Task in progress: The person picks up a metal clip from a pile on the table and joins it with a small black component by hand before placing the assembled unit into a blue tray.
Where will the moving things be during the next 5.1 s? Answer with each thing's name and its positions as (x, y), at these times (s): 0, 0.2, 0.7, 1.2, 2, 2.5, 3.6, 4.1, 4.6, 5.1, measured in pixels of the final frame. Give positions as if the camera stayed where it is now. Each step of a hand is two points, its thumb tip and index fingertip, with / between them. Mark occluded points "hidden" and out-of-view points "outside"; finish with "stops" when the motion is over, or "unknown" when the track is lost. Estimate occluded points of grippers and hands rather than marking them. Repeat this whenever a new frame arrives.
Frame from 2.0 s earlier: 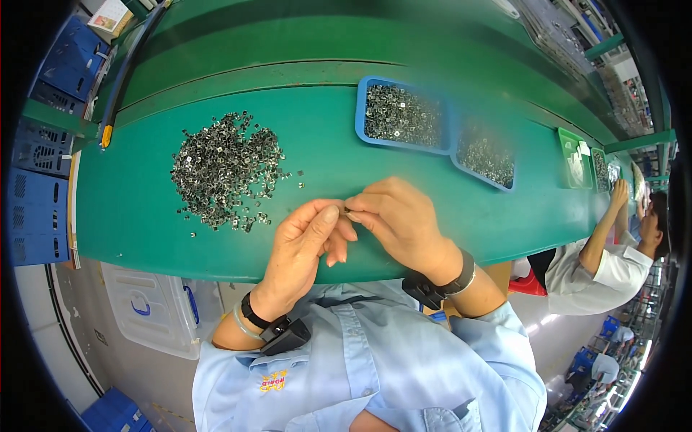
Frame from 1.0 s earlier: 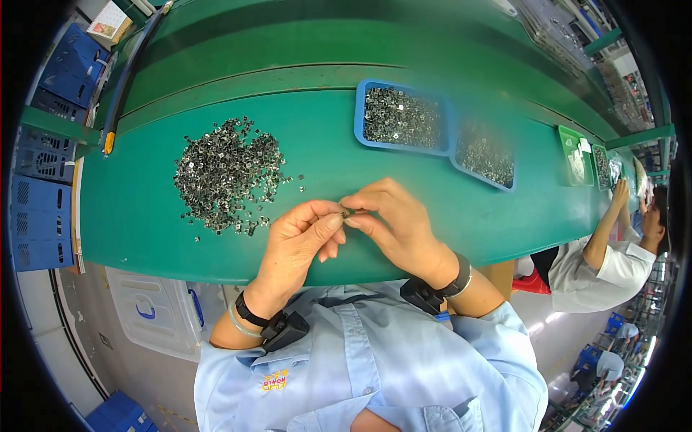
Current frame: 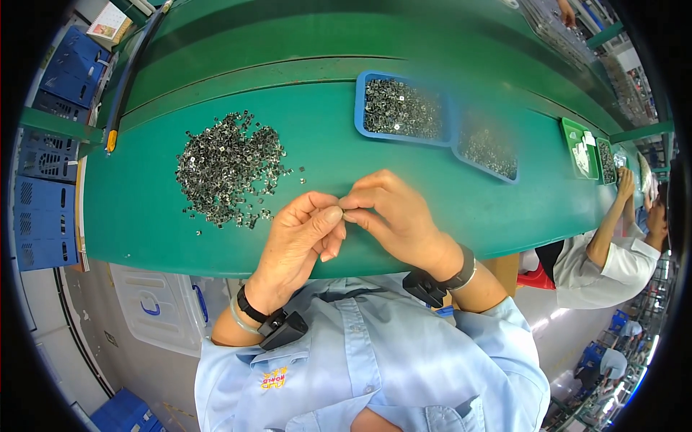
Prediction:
small black metal clip: (302, 180) (302, 180) (302, 180) (302, 180) (302, 180) (302, 180) (302, 180) (302, 180) (305, 200) (332, 210)
left hand: (331, 207)/(339, 208) (332, 207)/(340, 208) (332, 207)/(336, 212) (332, 206)/(336, 210) (326, 210)/(339, 214) (322, 201)/(334, 208) (324, 194)/(339, 200) (246, 199)/(260, 200) (280, 204)/(294, 204) (320, 206)/(332, 206)
right hand: (352, 215)/(347, 202) (351, 215)/(347, 202) (350, 218)/(346, 203) (354, 214)/(351, 203) (352, 220)/(351, 209) (346, 214)/(346, 203) (351, 203)/(353, 194) (359, 154)/(357, 145) (315, 204)/(312, 192) (342, 216)/(340, 201)

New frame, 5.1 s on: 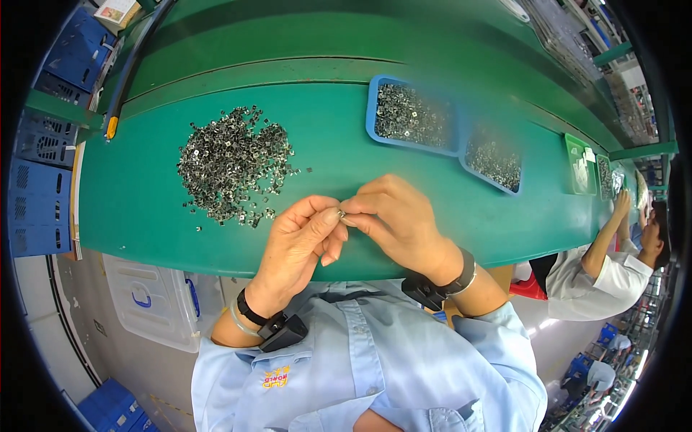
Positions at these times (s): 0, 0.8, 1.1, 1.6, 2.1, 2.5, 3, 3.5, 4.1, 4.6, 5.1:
small black metal clip: (309, 170) (309, 170) (309, 170) (309, 170) (309, 170) (309, 170) (309, 170) (309, 170) (309, 170) (307, 170) (331, 210)
left hand: (329, 209)/(341, 210) (336, 212)/(344, 216) (337, 213)/(342, 220) (333, 206)/(342, 214) (333, 214)/(344, 214) (333, 215)/(342, 218) (333, 201)/(346, 215) (339, 204)/(348, 219) (330, 214)/(342, 218) (302, 211)/(316, 211) (320, 204)/(339, 207)

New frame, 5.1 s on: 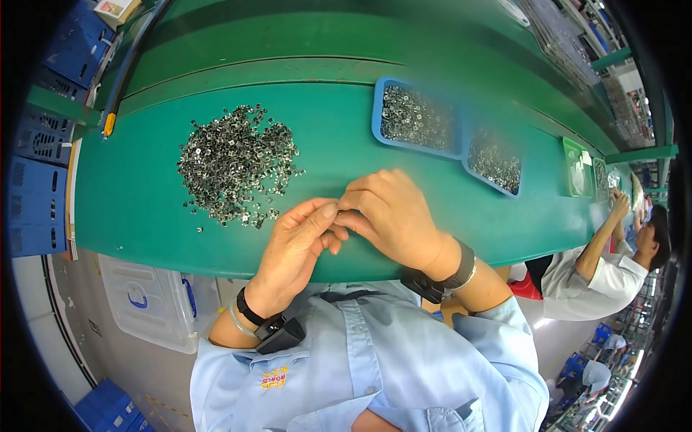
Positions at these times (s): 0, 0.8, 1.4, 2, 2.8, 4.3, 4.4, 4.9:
small black metal clip: (338, 212) (364, 215) (365, 212) (367, 215) (374, 222) stops
left hand: (327, 206)/(345, 209) (348, 209)/(359, 213) (348, 206)/(360, 211) (351, 208)/(361, 213) (351, 215)/(366, 218) (358, 212)/(364, 223) (356, 213)/(362, 226) (358, 213)/(366, 220)
right hand: (346, 219)/(348, 204) (368, 223)/(370, 214) (367, 216)/(371, 206) (367, 220)/(371, 210) (373, 226)/(378, 217) stops

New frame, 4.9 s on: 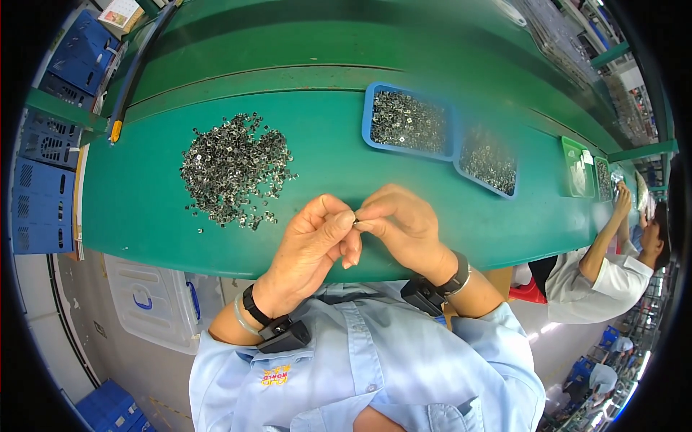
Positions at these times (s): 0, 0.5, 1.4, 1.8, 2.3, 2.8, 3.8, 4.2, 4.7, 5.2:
small black metal clip: hidden hidden (342, 204) (362, 207) (359, 210) (358, 216) (358, 220) (358, 217) (363, 216) hidden
left hand: (343, 214)/(352, 220) (321, 216)/(332, 215) (327, 200)/(345, 207) (343, 201)/(360, 209) (348, 206)/(359, 215) (345, 208)/(351, 214) (341, 210)/(354, 213) (345, 210)/(352, 216) (346, 198)/(354, 220) (332, 209)/(344, 218)
right hand: (359, 224)/(362, 216) (378, 128)/(376, 119) (349, 210)/(345, 194) (368, 213)/(371, 201) (368, 216)/(371, 204) (363, 220)/(366, 208) (366, 224)/(365, 214) (364, 220)/(363, 211) (367, 218)/(365, 210) (405, 148)/(406, 141)

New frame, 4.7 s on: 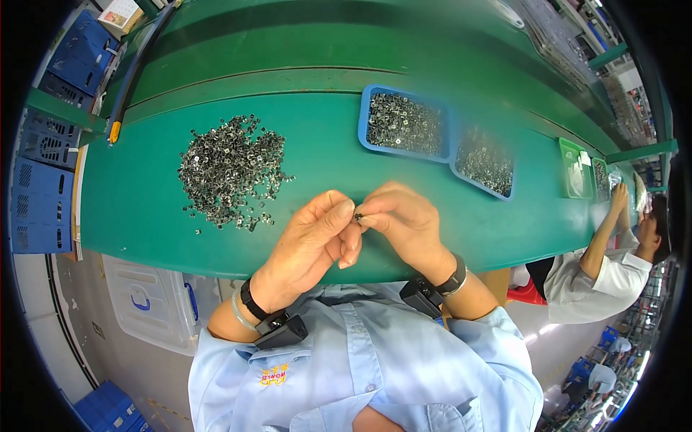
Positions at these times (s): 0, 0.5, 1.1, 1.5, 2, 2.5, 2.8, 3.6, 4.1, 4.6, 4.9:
small black metal clip: (292, 177) (292, 177) (290, 180) (319, 208) (340, 212) (340, 216) (340, 225) stops
left hand: (341, 199)/(349, 221) (327, 210)/(339, 218) (294, 218)/(307, 220) (310, 203)/(324, 207) (327, 206)/(343, 214) (328, 209)/(340, 213) (328, 215)/(337, 221) (330, 211)/(345, 219) (335, 216)/(340, 224) (329, 205)/(342, 223) (332, 210)/(343, 228)
right hand: (362, 219)/(360, 211) (400, 149)/(401, 142) (304, 184)/(299, 174) (334, 214)/(333, 201) (349, 221)/(351, 209) (348, 221)/(351, 213) (347, 229)/(350, 220) stops

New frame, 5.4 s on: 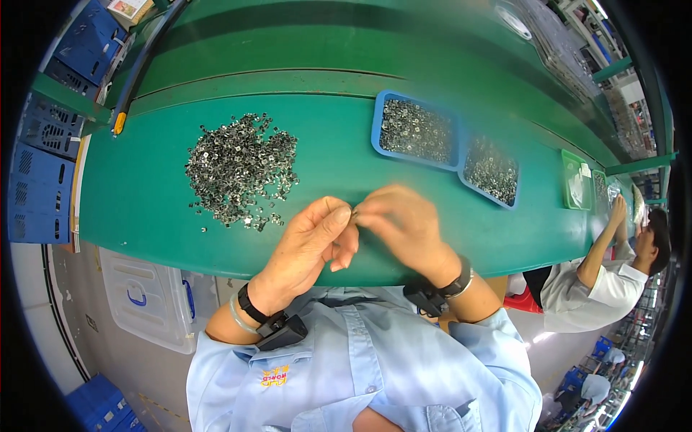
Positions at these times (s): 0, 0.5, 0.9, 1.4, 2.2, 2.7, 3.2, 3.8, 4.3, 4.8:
small black metal clip: hidden hidden (312, 187) (355, 207) (366, 216) (363, 224) (354, 225) (359, 224) hidden hidden
left hand: (344, 212)/(353, 222) (321, 227)/(329, 231) (298, 213)/(309, 216) (343, 203)/(354, 209) (350, 207)/(358, 214) (344, 217)/(356, 221) (341, 214)/(347, 223) (345, 211)/(351, 224) (312, 224)/(326, 213) (269, 217)/(283, 197)
right hand: (360, 220)/(363, 214) (328, 171)/(325, 161) (319, 192)/(318, 183) (362, 212)/(362, 202) (370, 221)/(375, 211) (368, 228)/(369, 217) (359, 229)/(361, 221) (359, 231)/(364, 224) (408, 133)/(409, 125) (352, 178)/(334, 172)

